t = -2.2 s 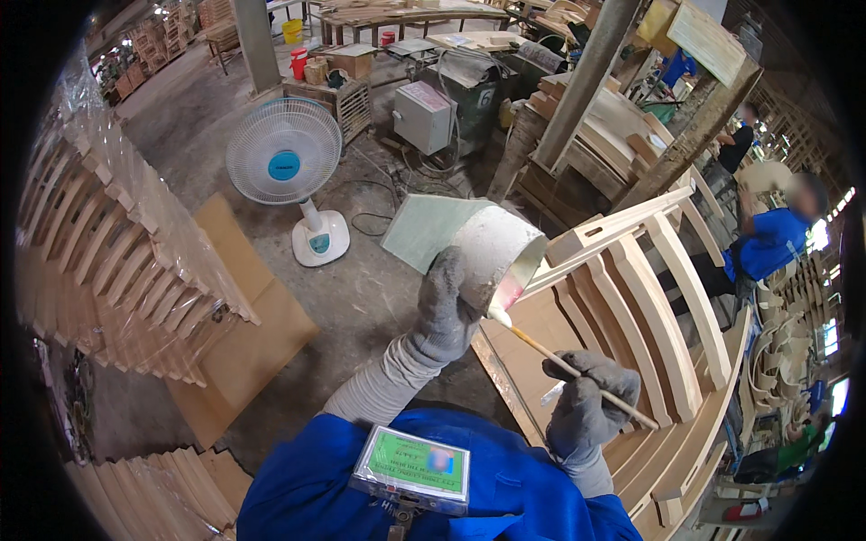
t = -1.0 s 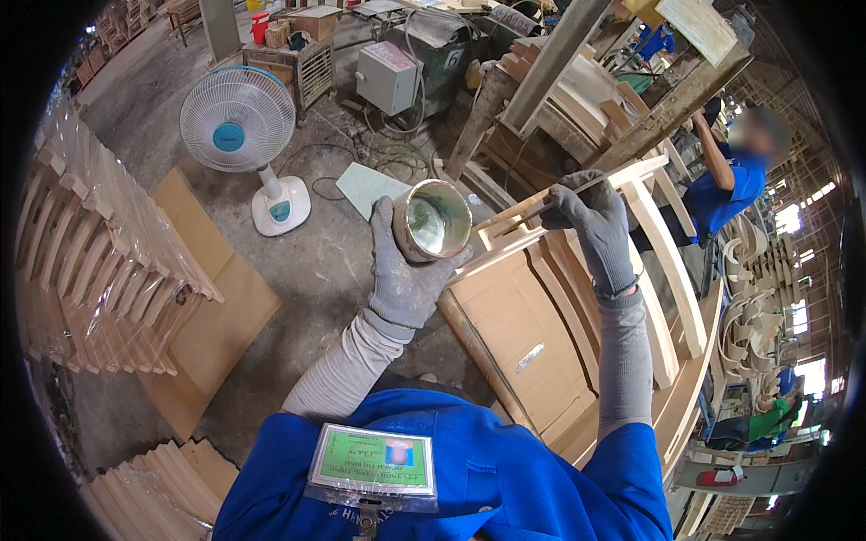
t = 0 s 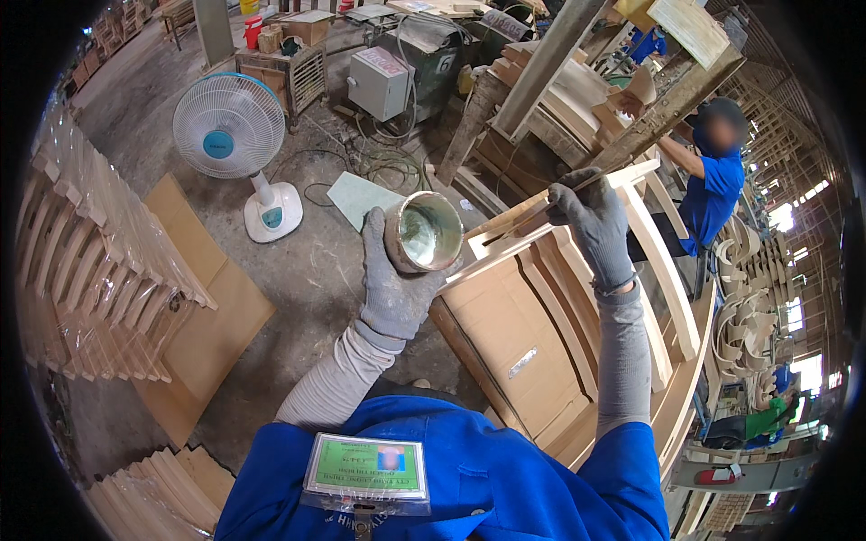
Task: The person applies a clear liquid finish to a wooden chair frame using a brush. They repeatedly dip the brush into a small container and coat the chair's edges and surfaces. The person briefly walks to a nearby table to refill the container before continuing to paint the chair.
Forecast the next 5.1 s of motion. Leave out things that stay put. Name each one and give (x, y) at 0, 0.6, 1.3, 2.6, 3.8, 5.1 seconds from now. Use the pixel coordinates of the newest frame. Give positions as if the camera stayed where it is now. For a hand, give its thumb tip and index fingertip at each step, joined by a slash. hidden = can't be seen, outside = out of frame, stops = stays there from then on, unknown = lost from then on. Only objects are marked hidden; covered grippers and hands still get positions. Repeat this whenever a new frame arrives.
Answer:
small round glue cup: (424, 233) (424, 234) (431, 234) (438, 271) (572, 523) (586, 525)
thin wooden-handled brush: (544, 208) (534, 203) (529, 203) (546, 329) outside (644, 512)
pale green tapered plate: (360, 199) (359, 198) (365, 197) (371, 210) (509, 533) (544, 539)
left hand: (376, 216)/(414, 204) (385, 224)/(411, 205) (378, 217)/(418, 205) (388, 238)/(428, 225) (544, 538)/(552, 527) outside/(589, 507)
right hand: (556, 187)/(564, 184) (517, 205)/(523, 204) (514, 212)/(514, 211) (550, 342)/(568, 335) outside (663, 511)/(661, 500)

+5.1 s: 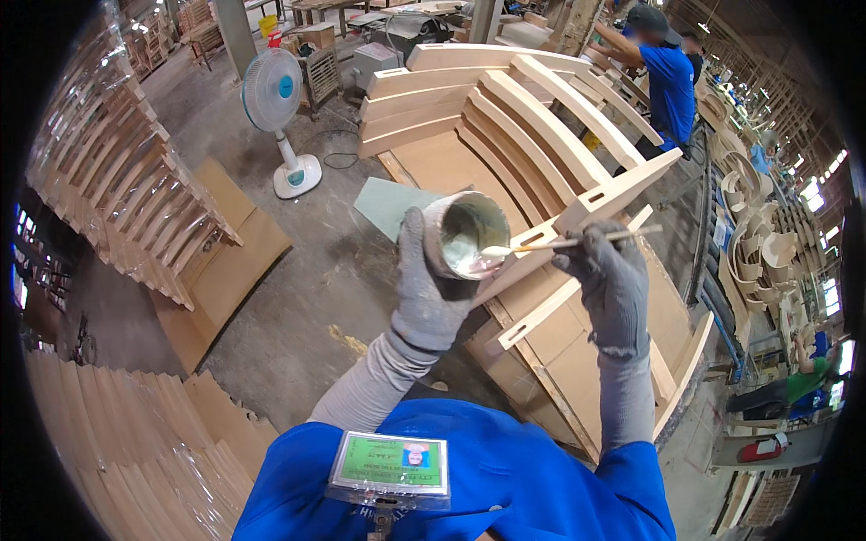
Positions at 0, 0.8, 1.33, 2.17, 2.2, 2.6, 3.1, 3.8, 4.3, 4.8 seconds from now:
small round glue cup: (467, 235) (463, 237) (464, 236) (467, 236) (467, 236) (469, 237) (472, 237) (453, 239) (400, 220) (250, 169)
thin wooden-handled brush: (568, 242) (575, 192) (582, 188) (561, 194) (564, 192) (550, 198) (569, 195) (590, 202) (517, 258) (319, 177)
pale green tapered plate: (390, 206) (399, 220) (399, 218) (402, 216) (401, 217) (402, 215) (404, 214) (386, 221) (331, 194) (212, 160)
left hand: (411, 217)/(458, 198) (423, 224)/(461, 211) (424, 224)/(460, 211) (420, 224)/(458, 210) (419, 225)/(457, 210) (422, 223)/(460, 210) (422, 223)/(462, 209) (403, 227)/(443, 212) (349, 205)/(389, 186) (213, 165)/(240, 150)
right hand: (599, 236)/(591, 226) (570, 180)/(569, 186) (580, 171)/(580, 177) (546, 196)/(551, 198) (550, 195)/(554, 198) (532, 207)/(541, 209) (556, 202)/(554, 201) (597, 197)/(592, 185) (511, 258)/(533, 250) (314, 183)/(311, 175)

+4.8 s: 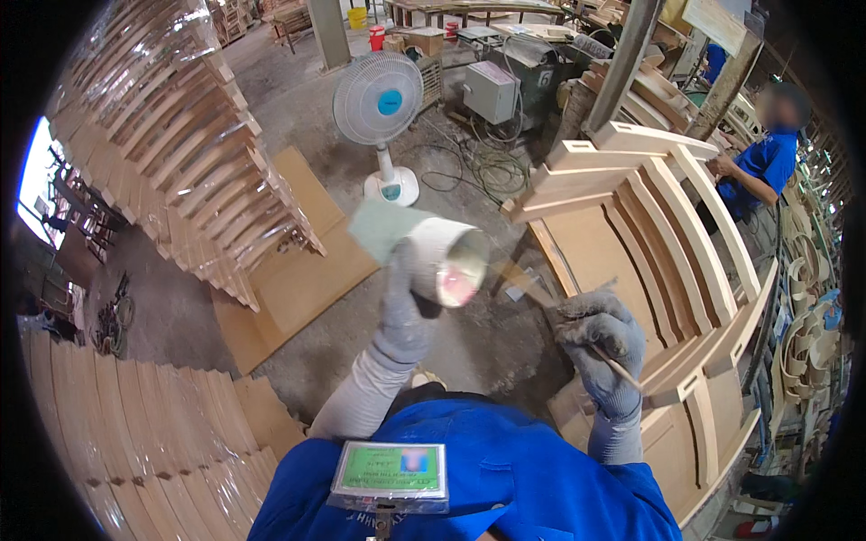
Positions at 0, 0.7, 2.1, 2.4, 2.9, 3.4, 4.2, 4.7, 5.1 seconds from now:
small round glue cup: (448, 262) (342, 165) (391, 28) (350, 31) (354, 21) (357, 27) (365, 29) (390, 46) (421, 53)
thin wooden-handled brush: (582, 338) (450, 129) (409, 26) (362, 30) (353, 27) (363, 24) (382, 18) (419, 50) hidden
pale green tapered plate: (383, 230) (302, 142) (381, 18) (335, 22) (343, 13) (347, 15) (355, 18) (388, 42) (417, 50)
flat wooden stick: hidden hidden hidden hidden hidden hidden hidden outside (369, 39)
left hand: (389, 243)/(426, 225) (296, 156)/(344, 140) (378, 21)/(392, 25) (360, 28)/(349, 31) (359, 27)/(349, 24) (362, 34)/(348, 28) (362, 19)/(354, 30) (395, 46)/(375, 42) (425, 55)/(405, 46)
right hand: (569, 338)/(574, 333) (452, 142)/(451, 132) (438, 39)/(435, 39) (437, 32)/(435, 32) (412, 35)/(414, 36) (414, 37)/(412, 36) (403, 20)/(401, 20) outside (376, 43)/(366, 45)

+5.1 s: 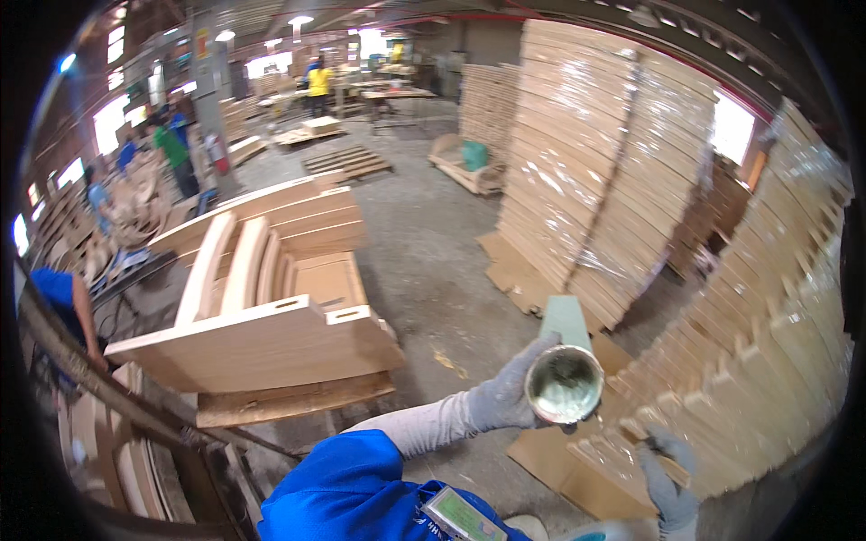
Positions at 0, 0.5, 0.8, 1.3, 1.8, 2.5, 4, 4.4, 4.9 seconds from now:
small round glue cup: (564, 384) (518, 328) (525, 282) (503, 227) (452, 194) (375, 256) (383, 268) (390, 272) (390, 260)
thin wooden-handled brush: hidden hidden hidden (535, 220) (473, 182) (381, 188) (348, 214) stops
pale green tapered plate: (564, 322) (512, 285) (503, 248) (473, 205) (421, 181) (343, 257) hidden hidden hidden
flat wooden stick: (658, 454) (563, 349) (557, 271) (486, 215) (416, 196) (357, 255) hidden hidden hidden
left hand: (553, 333)/(588, 357) (529, 366)/(526, 306) (536, 305)/(514, 261) (485, 214)/(496, 212) (431, 187)/(445, 182) (355, 256)/(345, 249) (396, 262)/(360, 269) (403, 269)/(369, 272) (401, 259)/(364, 256)
right hand: (644, 460)/(651, 433) (531, 356)/(529, 341) (558, 266)/(549, 264) (522, 214)/(520, 212) (462, 184)/(462, 181) (375, 187)/(360, 187) (348, 229)/(334, 209) stops

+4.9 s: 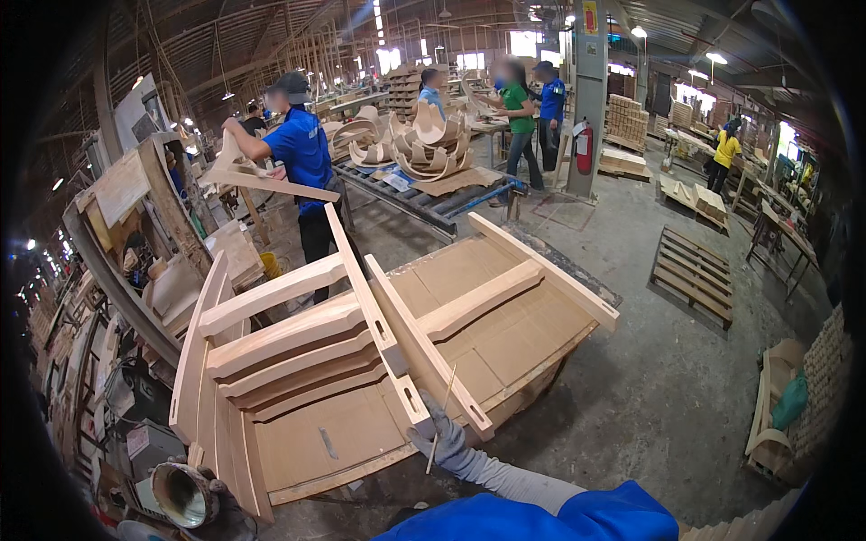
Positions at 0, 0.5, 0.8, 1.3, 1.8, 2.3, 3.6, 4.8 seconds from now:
small round glue cup: (183, 494) (180, 507) (180, 510) (182, 514) (179, 517) (178, 517) (177, 517) (183, 525)
left hand: (170, 500)/(167, 466) (166, 518)/(160, 482) (168, 519)/(166, 485) (170, 522)/(170, 492) (167, 524)/(164, 495) (166, 523)/(165, 493) (161, 527)/(162, 495) (168, 536)/(163, 503)

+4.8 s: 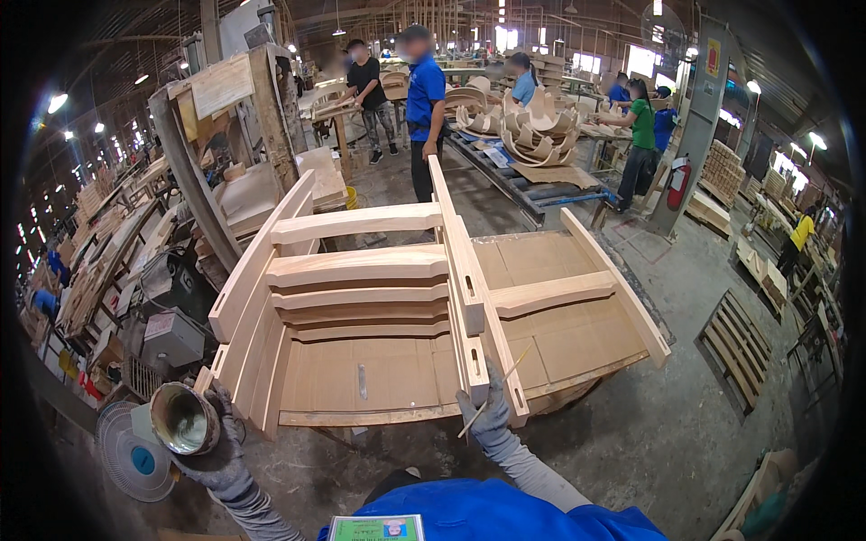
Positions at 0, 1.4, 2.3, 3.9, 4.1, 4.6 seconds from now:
small round glue cup: (184, 419) (163, 414) (196, 357) (192, 380) (197, 390) (186, 388)
thin wooden-handled brush: (494, 394) (528, 394) (526, 359) (250, 422) (244, 406) (250, 405)
pale green tapered plate: (143, 421) (129, 417) (163, 358) (152, 393) (148, 403) (139, 403)
flat wooden stick: hidden (164, 423) (184, 373) (162, 384) (166, 386) (174, 339)
left hand: (162, 427)/(171, 392) (140, 425)/(151, 397) (170, 360)/(188, 340) (199, 399)/(162, 381) (153, 409)/(160, 362) (144, 414)/(159, 349)
right hand: (460, 394)/(490, 362) (505, 389)/(532, 373) (507, 348)/(508, 341) (236, 430)/(236, 414) (229, 422)/(227, 405) (234, 414)/(230, 398)

